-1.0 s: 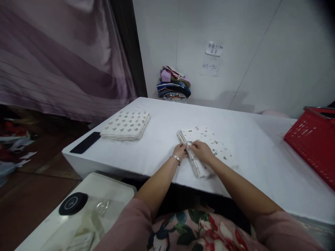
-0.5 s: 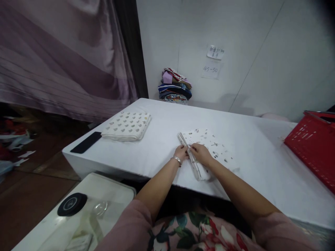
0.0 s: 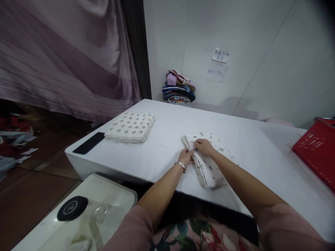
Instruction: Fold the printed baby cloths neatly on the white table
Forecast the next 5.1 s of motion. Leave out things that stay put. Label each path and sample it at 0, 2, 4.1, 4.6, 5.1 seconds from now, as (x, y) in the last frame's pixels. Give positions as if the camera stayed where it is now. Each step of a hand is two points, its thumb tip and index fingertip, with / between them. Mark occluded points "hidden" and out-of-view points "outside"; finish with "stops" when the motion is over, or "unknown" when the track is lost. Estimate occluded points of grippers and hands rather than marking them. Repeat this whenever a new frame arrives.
left hand: (196, 148)/(193, 149) (194, 153)/(193, 150) (190, 146)/(185, 145) (189, 147)/(185, 144) (188, 148)/(184, 144)
right hand: (194, 142)/(195, 148) (190, 165)/(188, 153) (189, 165)/(187, 155) (206, 145)/(207, 138) (196, 143)/(198, 138)

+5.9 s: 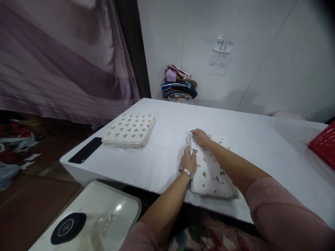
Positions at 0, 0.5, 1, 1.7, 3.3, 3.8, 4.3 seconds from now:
white baby cloth with small scattered prints: (212, 163) (212, 163) (212, 163) (211, 163) (225, 160) (230, 160) (230, 160)
left hand: (195, 152)/(190, 147) (194, 152)/(190, 147) (194, 151)/(190, 144) (191, 150)/(188, 145) (213, 160)/(205, 155) (201, 153)/(199, 152) (200, 149)/(199, 152)
right hand: (195, 135)/(190, 132) (192, 135)/(189, 134) (193, 138)/(190, 133) (206, 143)/(206, 137) (256, 161)/(253, 152) (226, 187)/(223, 171) (227, 186)/(224, 172)

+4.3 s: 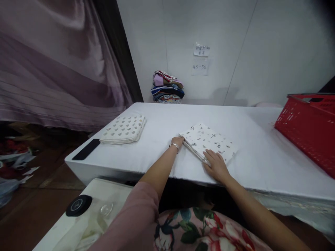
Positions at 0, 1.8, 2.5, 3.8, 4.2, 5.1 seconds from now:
left hand: (184, 139)/(184, 141) (180, 134)/(179, 137) (181, 136)/(179, 139) (188, 134)/(186, 132) (182, 134)/(180, 138) (195, 141)/(190, 134)
right hand: (205, 163)/(203, 153) (206, 163)/(203, 153) (206, 164)/(202, 154) (211, 171)/(207, 158) (218, 170)/(211, 159) (214, 147)/(217, 142)

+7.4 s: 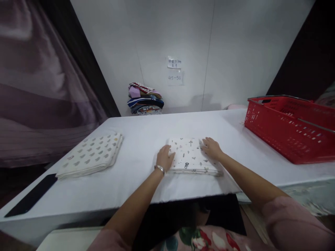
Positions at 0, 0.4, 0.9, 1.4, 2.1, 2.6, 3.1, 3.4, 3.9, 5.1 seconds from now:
white baby cloth with small scattered prints: (191, 155) (190, 156) (195, 157) (195, 158) (196, 160) (194, 160) (187, 159) (186, 159) stops
left hand: (173, 153)/(171, 147) (183, 174)/(190, 165) unknown
right hand: (203, 146)/(202, 140) (193, 143)/(194, 138) (203, 149)/(207, 147) (204, 152)/(207, 152) (206, 153)/(207, 152) (206, 152)/(207, 150) (198, 155)/(199, 148) (180, 160)/(179, 151) (173, 156)/(170, 150) (166, 145)/(166, 147)

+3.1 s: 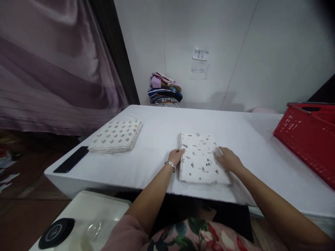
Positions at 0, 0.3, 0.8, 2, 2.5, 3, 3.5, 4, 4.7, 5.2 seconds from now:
right hand: (214, 156)/(216, 149) (194, 157)/(194, 148) (187, 152)/(185, 145) (181, 139)/(180, 141) (186, 149)/(182, 145) (213, 172)/(209, 164) (221, 159)/(223, 155) (218, 159)/(217, 157) (183, 165)/(186, 168) (184, 164)/(186, 170)

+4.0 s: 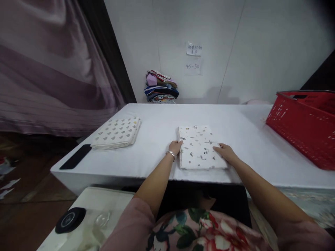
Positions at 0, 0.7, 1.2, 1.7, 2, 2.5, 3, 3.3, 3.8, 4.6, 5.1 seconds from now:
right hand: (215, 147)/(214, 146) (182, 154)/(186, 157) (183, 154)/(186, 158) (184, 163)/(182, 163) (197, 168)/(193, 168) (205, 153)/(203, 147) (202, 140)/(204, 135) (200, 136)/(201, 132) (199, 134)/(201, 128) (219, 161)/(217, 150) (219, 138)/(216, 133)

